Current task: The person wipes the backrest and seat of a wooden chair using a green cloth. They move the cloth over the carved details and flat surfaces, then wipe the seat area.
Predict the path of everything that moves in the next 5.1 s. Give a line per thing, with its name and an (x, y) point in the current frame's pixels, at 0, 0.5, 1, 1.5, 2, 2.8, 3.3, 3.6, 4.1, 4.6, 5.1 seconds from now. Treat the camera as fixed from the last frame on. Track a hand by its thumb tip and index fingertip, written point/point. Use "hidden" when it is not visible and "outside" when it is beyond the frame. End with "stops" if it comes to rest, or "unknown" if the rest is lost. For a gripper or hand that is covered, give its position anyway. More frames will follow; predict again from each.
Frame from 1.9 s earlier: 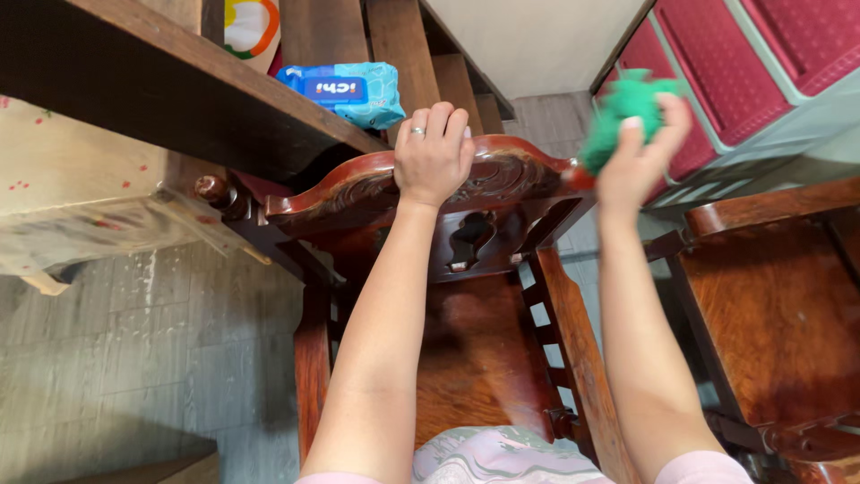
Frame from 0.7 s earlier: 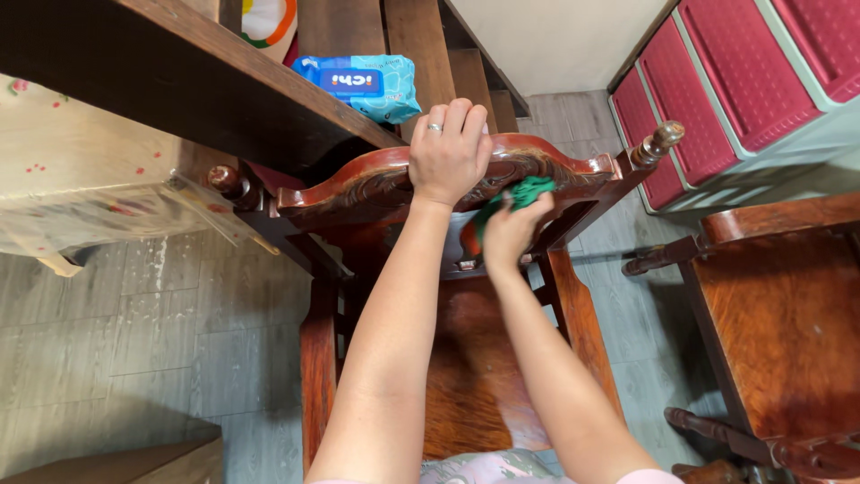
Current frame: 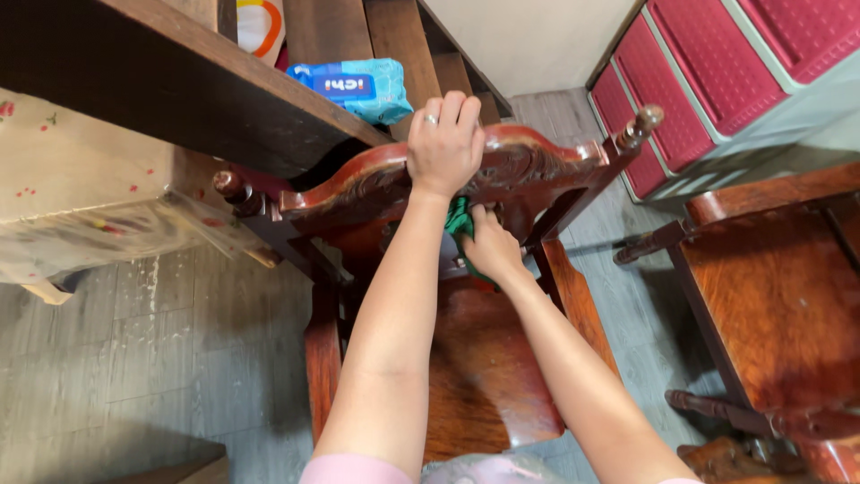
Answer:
green cloth with orange trim: (464, 231) (506, 192) (485, 200) (485, 212) (459, 183) (451, 192) (421, 197) (425, 198) (446, 179) (484, 150) (479, 160)
left hand: (477, 125)/(474, 108) (448, 143)/(436, 123) (449, 141)/(430, 125) (447, 141)/(429, 128) (436, 137)/(428, 125) (407, 144)/(410, 124) (395, 145)/(408, 126) (398, 150)/(405, 142) (399, 152)/(404, 146) (398, 153)/(404, 143) (406, 166)/(393, 139)
right hand: (466, 230)/(481, 208) (507, 181)/(535, 162) (495, 177)/(504, 169) (495, 185)/(507, 183) (461, 188)/(471, 178) (445, 197)/(452, 191) (426, 206)/(425, 193) (428, 204)/(429, 190) (455, 179)/(456, 160) (447, 162)/(461, 125) (460, 122)/(460, 121)

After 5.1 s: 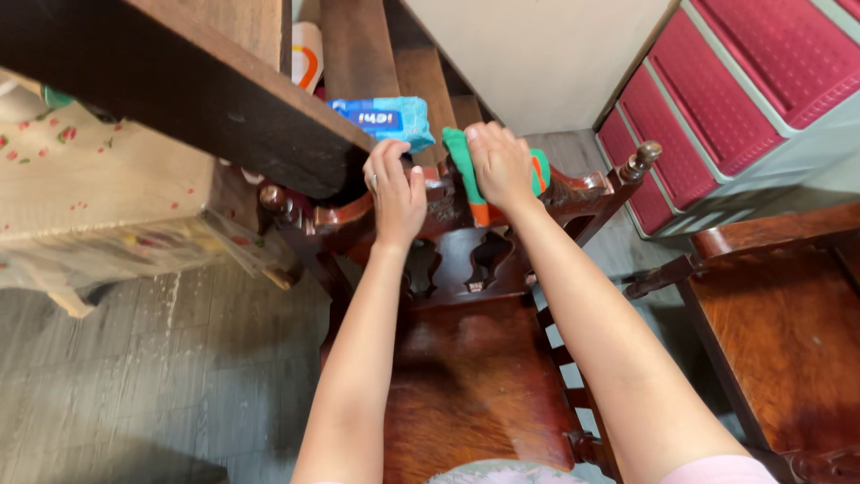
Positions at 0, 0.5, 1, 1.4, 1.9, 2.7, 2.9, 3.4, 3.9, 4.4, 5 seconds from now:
green cloth with orange trim: (486, 169) (502, 177) (435, 251) (409, 177) (377, 183) (349, 197) (348, 196) (375, 183) (391, 184) (389, 189) (386, 196)
left hand: (419, 173)/(409, 148) (444, 240)/(439, 229) (429, 249)/(418, 241) (426, 203)/(421, 179) (412, 196)/(398, 159) (375, 211)/(369, 175) (363, 215)/(364, 180) (391, 208)/(380, 174) (407, 212)/(352, 160) (401, 215)/(337, 156) (394, 215)/(370, 192)
right hand: (470, 135)/(470, 134) (504, 177)/(495, 145) (488, 189)/(487, 170) (457, 139)/(454, 135) (465, 141)/(462, 136) stops

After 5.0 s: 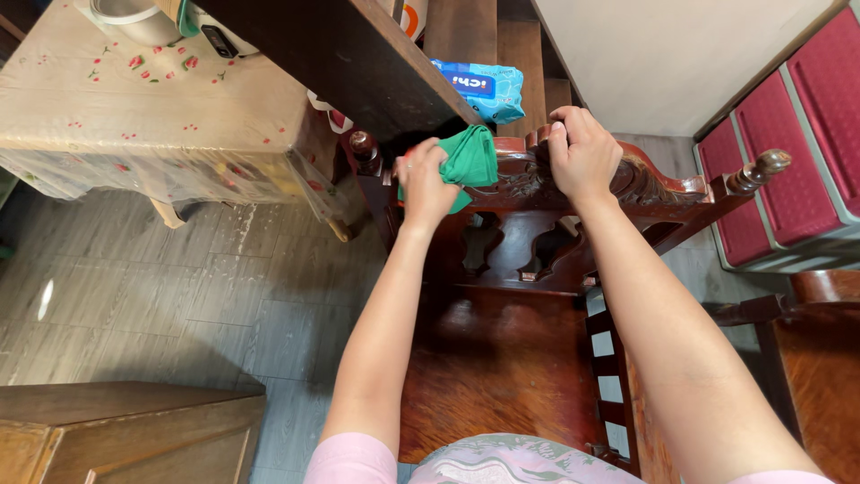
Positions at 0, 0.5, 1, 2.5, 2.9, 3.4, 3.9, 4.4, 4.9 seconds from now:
green cloth with orange trim: (460, 163) (484, 152) (486, 156) (423, 166) (471, 144) (396, 166) (405, 161) (425, 205) (484, 246)
left hand: (463, 183)/(446, 156) (505, 174)/(522, 136) (513, 180)/(522, 140) (462, 161)/(461, 133) (530, 125)/(522, 132) (439, 141)/(430, 165) (440, 152)/(428, 156) (427, 197)/(424, 201) (475, 221)/(477, 218)
right hand: (557, 122)/(555, 117) (558, 121)/(555, 119) (561, 121)/(557, 120) (556, 115)/(555, 119) (560, 117)/(556, 120) (559, 119)/(556, 119) (560, 119)/(558, 119) (558, 119)/(557, 118) (494, 250)/(512, 209)

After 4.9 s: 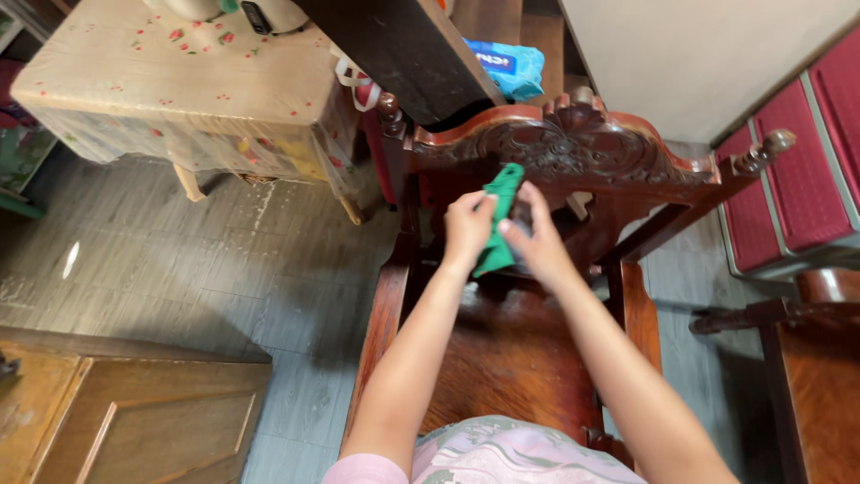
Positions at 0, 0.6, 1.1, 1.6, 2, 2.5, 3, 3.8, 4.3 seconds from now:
green cloth with orange trim: (499, 222) (576, 254) (589, 272) (578, 259) (608, 245) (630, 121) (644, 127) (613, 104) (635, 122)
left hand: (491, 197)/(493, 195) (546, 228)/(542, 207) (602, 269)/(610, 276) (581, 257)/(570, 228) (608, 238)/(612, 235) (598, 93)/(593, 87) (593, 95)/(575, 97) (589, 118)/(588, 72) (589, 118)/(591, 71)
right hand: (508, 223)/(528, 186) (600, 249)/(581, 245) (598, 273)/(587, 271) (607, 259)/(647, 227) (608, 259)/(640, 218) (624, 150)/(619, 103) (655, 150)/(649, 116) (603, 99)/(587, 98) (623, 154)/(619, 115)

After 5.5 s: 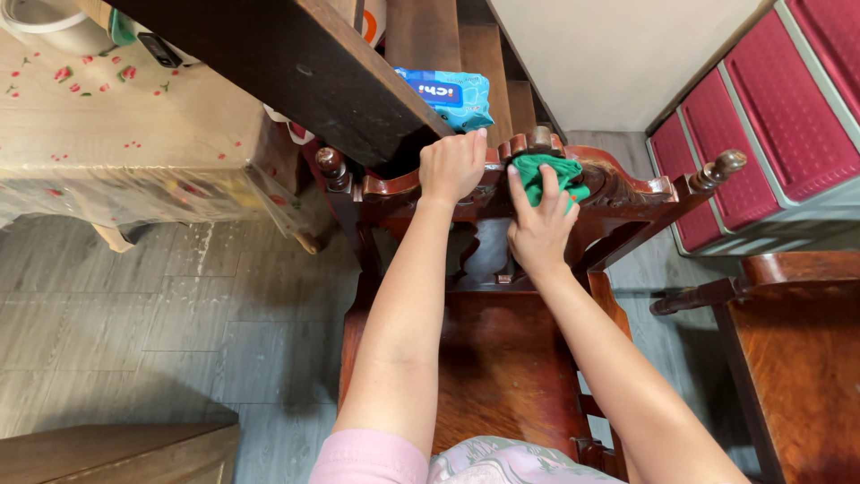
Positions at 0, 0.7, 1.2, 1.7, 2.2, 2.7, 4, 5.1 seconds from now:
green cloth with orange trim: (547, 180) (515, 189) (481, 211) (490, 222) (541, 227) (606, 180) (556, 217) (608, 212)
left hand: (481, 130)/(475, 152) (474, 138)/(469, 157) (469, 136)/(465, 157) (470, 137)/(467, 155) (470, 137)/(466, 155) (562, 143)/(538, 134) (559, 128)/(534, 128) (559, 132)/(535, 130)
right hand: (525, 209)/(510, 165) (497, 226)/(499, 186) (477, 242)/(468, 207) (474, 244)/(472, 206) (525, 252)/(524, 221) (581, 211)/(585, 176) (548, 222)/(572, 195) (598, 227)/(620, 205)

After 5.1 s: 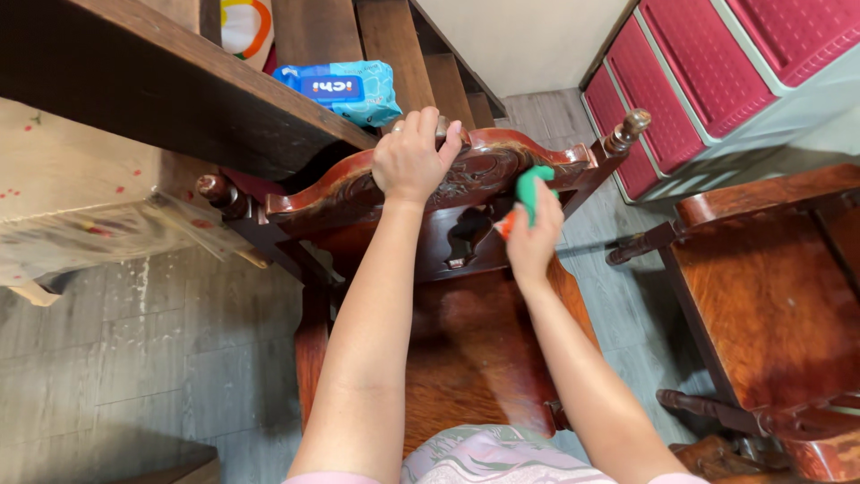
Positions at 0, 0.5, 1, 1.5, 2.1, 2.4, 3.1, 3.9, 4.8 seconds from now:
green cloth with orange trim: (529, 194) (518, 204) (513, 211) (517, 204) (551, 169) (610, 119) (535, 148) (683, 117) (613, 118)
left hand: (457, 123)/(434, 124) (456, 122)/(432, 122) (455, 123)/(431, 124) (455, 125)/(431, 124) (449, 127)/(427, 126) (446, 130)/(424, 128) (436, 125)/(425, 125) stops
right hand: (522, 210)/(539, 185) (513, 211)/(528, 188) (515, 210)/(527, 189) (520, 207)/(531, 187) (539, 186)/(555, 155) (591, 158)/(597, 124) (522, 142)/(517, 125) (640, 136)/(688, 117) (599, 130)/(603, 117)

